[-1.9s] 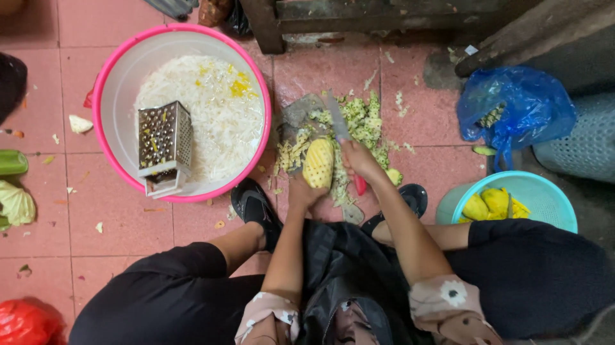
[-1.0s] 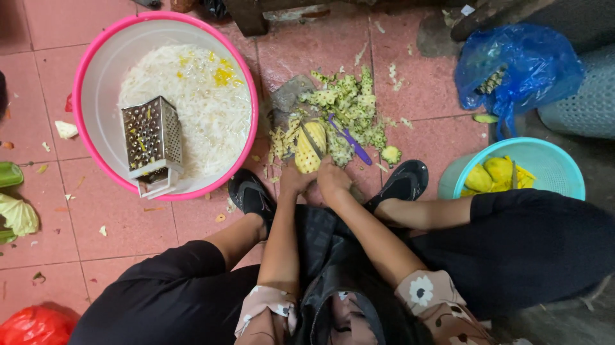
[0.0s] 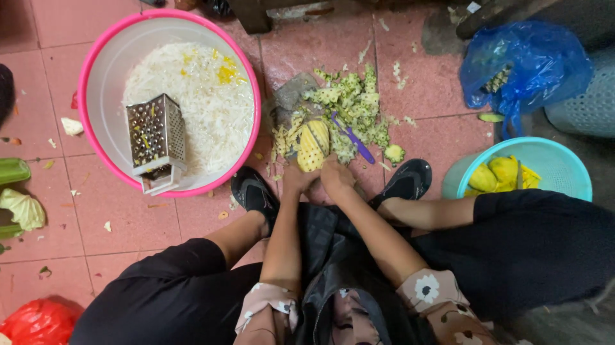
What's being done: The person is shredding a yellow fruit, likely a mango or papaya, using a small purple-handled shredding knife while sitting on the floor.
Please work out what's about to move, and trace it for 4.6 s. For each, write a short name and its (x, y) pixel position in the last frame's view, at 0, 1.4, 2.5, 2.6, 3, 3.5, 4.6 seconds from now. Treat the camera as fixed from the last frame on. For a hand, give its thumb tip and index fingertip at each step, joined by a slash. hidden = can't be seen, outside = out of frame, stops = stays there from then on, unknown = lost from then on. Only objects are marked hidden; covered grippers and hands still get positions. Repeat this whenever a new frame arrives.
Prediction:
red-handled knife: (323, 155) (340, 177) (333, 152) (330, 155) (343, 160) (338, 167) (357, 160)
left hand: (323, 173)/(298, 163) (322, 176)/(299, 166) (325, 179)/(302, 166) (323, 180)/(302, 167) (319, 177)/(303, 166) (320, 178)/(304, 168) (324, 165)/(299, 145)
right hand: (331, 161)/(334, 164) (350, 187)/(347, 185) (335, 154)/(340, 166) (329, 153)/(332, 167) (343, 167)/(353, 173) (339, 174)/(350, 181) (355, 168)/(364, 173)

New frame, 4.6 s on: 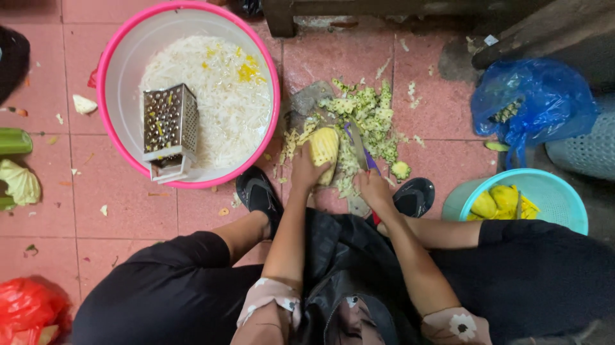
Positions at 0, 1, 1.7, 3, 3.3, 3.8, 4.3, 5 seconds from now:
peeled yellow pineapple: (324, 152) (313, 162) (325, 152) (318, 151) (316, 150) (317, 145) (328, 155) (325, 155)
red-handled knife: (362, 163) (361, 167) (356, 168) (334, 168) (329, 162) (322, 142) (343, 157) (349, 167)
left hand: (330, 165)/(308, 142) (301, 167)/(298, 146) (328, 163)/(302, 141) (330, 170)/(310, 158) (330, 169)/(308, 157) (329, 163)/(308, 154) (337, 179)/(313, 162) (331, 177)/(314, 166)
right hand: (360, 170)/(367, 177) (355, 176)/(362, 181) (355, 179)/(361, 177) (343, 181)/(346, 182) (339, 173)/(338, 173) (329, 149)/(331, 151) (342, 174)/(350, 169) (351, 173)/(358, 175)

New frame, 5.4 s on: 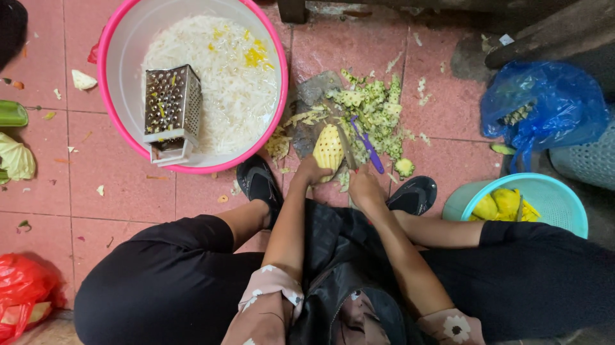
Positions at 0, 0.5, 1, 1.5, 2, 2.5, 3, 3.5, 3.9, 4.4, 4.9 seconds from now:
red-handled knife: (351, 162) (346, 159) (359, 148) (343, 165) (334, 167) (332, 161) (343, 161) (343, 164) (337, 156) (332, 152) (343, 141)
left hand: (334, 173)/(315, 162) (336, 173)/(317, 163) (328, 170)/(315, 166) (327, 169)/(315, 166) (328, 171)/(317, 168) (328, 172)/(318, 167) (322, 168)/(314, 164) stops
right hand: (352, 171)/(361, 174) (348, 167)/(354, 170) (357, 156)/(364, 163) (345, 178)/(352, 180) (344, 181)/(341, 181) (341, 174)/(339, 174) (342, 170)/(350, 175) (344, 174)/(350, 179) (337, 165)/(343, 171) (333, 161)/(340, 165) (344, 147)/(349, 154)

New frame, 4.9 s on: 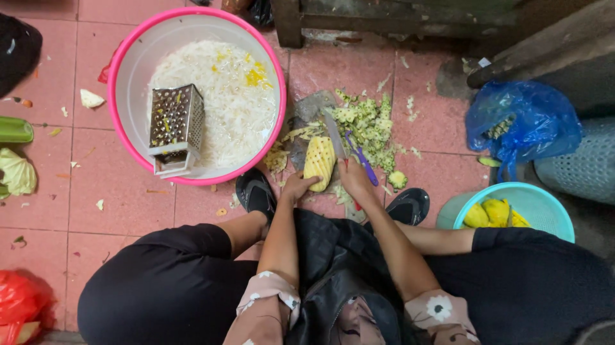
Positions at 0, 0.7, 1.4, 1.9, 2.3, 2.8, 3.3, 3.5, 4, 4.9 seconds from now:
red-handled knife: (340, 154) (336, 173) (341, 174) (341, 168) (344, 167) (336, 151) (361, 163) (362, 162) (349, 157) (341, 175)
left hand: (319, 181)/(312, 177) (319, 181)/(310, 177) (331, 187)/(311, 176) (331, 189)/(311, 179) (333, 189)/(312, 179) (331, 189)/(311, 178) (331, 186)/(311, 175) (333, 186)/(313, 176) (332, 188)/(314, 176) (327, 180)/(315, 177)
right hand: (341, 160)/(345, 167) (340, 185)/(347, 186) (349, 186)/(353, 188) (350, 181)/(350, 182) (355, 181)/(352, 182) (340, 161)/(339, 163) (358, 160)/(362, 175) (361, 162)/(363, 174) (346, 152)/(349, 164) (350, 191)/(352, 187)

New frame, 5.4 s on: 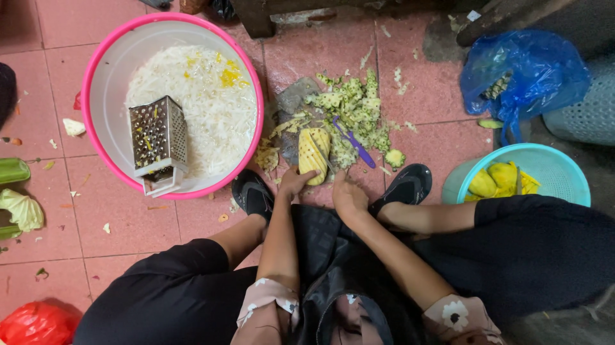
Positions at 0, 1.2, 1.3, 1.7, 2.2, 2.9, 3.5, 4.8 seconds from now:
right hand: (344, 183)/(343, 179) (327, 172)/(332, 173) (328, 172)/(335, 173) (335, 170)/(343, 177) (330, 157)/(339, 173) (331, 162)/(342, 169) (339, 167)/(348, 172) (325, 163)/(325, 175)

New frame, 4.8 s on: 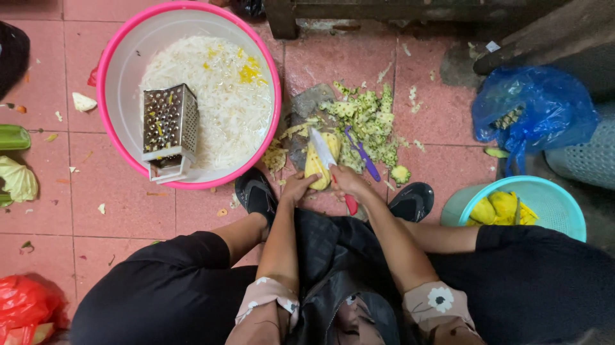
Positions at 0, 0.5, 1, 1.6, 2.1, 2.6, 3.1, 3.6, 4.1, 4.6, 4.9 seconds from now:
red-handled knife: (332, 168) (348, 168) (338, 161) (353, 164) (357, 167) (349, 158) (337, 152) (353, 156) (337, 164) stops
left hand: (318, 177)/(312, 176) (323, 181)/(311, 177) (323, 181)/(311, 178) (320, 179)/(310, 177) (320, 179)/(310, 175) (324, 181)/(310, 166) (321, 177)/(308, 164) (309, 165)/(307, 166) (322, 170)/(311, 168) (328, 172)/(306, 163) (328, 172)/(306, 162)
right hand: (332, 168)/(331, 179) (354, 180)/(357, 179) (347, 173)/(345, 174) (354, 165)/(355, 176) (356, 169)/(356, 183) (346, 158)/(349, 171) (335, 146)/(333, 153) (354, 165)/(361, 164) (338, 174)/(346, 175) (347, 180)/(347, 179) (343, 183)/(343, 182)

